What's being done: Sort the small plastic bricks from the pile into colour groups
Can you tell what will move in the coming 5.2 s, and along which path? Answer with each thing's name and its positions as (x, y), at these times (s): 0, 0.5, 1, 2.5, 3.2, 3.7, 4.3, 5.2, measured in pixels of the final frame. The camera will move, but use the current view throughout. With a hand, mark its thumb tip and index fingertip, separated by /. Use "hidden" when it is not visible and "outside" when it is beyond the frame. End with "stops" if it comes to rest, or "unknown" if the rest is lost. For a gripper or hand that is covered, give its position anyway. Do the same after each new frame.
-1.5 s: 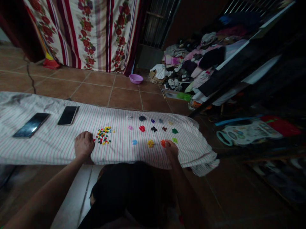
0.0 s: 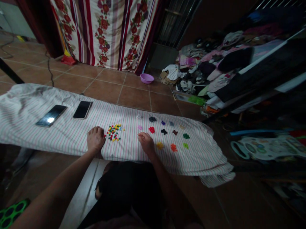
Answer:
red plastic brick: hidden hidden (116, 137) (154, 130) (154, 130) (153, 130) (150, 129) hidden
right hand: (140, 137)/(138, 136) (117, 139)/(115, 137) (117, 138)/(116, 137) (155, 130)/(152, 128) (155, 131)/(153, 128) (155, 131)/(152, 128) (153, 129)/(149, 127) (121, 140)/(118, 136)

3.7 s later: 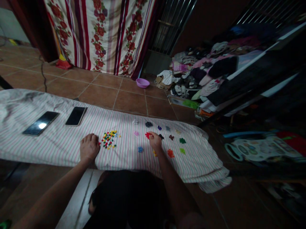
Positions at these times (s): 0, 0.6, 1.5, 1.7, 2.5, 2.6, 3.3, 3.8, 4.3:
pale green plastic brick: hidden hidden hidden (114, 145) (120, 142) (122, 142) (146, 141) (165, 143) (180, 145)
right hand: (151, 136)/(148, 133) (149, 135)/(146, 132) (116, 147)/(113, 143) (116, 147)/(113, 144) (122, 146)/(118, 142) (124, 145)/(120, 142) (148, 146)/(144, 142) (168, 146)/(164, 142) (182, 147)/(179, 144)

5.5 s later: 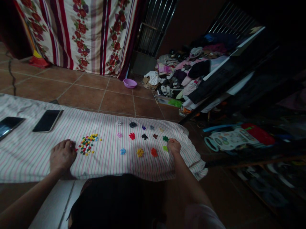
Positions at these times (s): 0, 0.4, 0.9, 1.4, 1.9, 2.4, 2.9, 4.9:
right hand: (171, 142)/(168, 140) (169, 142)/(166, 140) (171, 148)/(167, 144) (167, 145)/(164, 142) (137, 143)/(133, 140) (90, 153)/(85, 150) (88, 151)/(85, 149) unknown

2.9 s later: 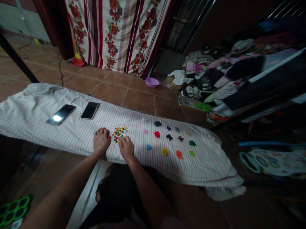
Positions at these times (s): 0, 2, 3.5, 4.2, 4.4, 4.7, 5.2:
white plastic brick: (119, 140) hidden (147, 121) hidden hidden hidden hidden

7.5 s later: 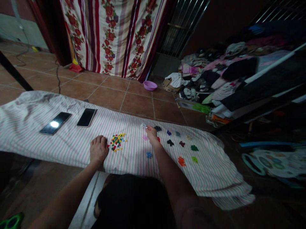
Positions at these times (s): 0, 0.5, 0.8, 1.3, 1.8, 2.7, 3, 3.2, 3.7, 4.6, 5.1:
yellow plastic brick: (127, 141) (127, 141) (127, 141) (127, 141) (127, 141) (127, 141) (127, 141) (127, 141) (127, 141) (129, 143) (144, 148)

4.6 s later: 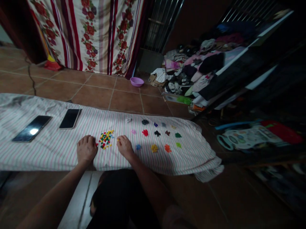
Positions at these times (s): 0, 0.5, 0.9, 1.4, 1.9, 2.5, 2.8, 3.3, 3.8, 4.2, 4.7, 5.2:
yellow plastic brick: (118, 139) (132, 141) (150, 143) (154, 147) hidden hidden hidden hidden hidden hidden hidden hidden
right hand: (119, 142)/(116, 141) (134, 143)/(131, 141) (151, 145)/(148, 142) (155, 148)/(153, 144) (151, 149)/(150, 146) (153, 149)/(150, 146) (152, 148)/(149, 144) (123, 145)/(118, 144) (116, 138)/(113, 136) (110, 137)/(107, 136) (103, 138)/(102, 138) (101, 138)/(101, 137)

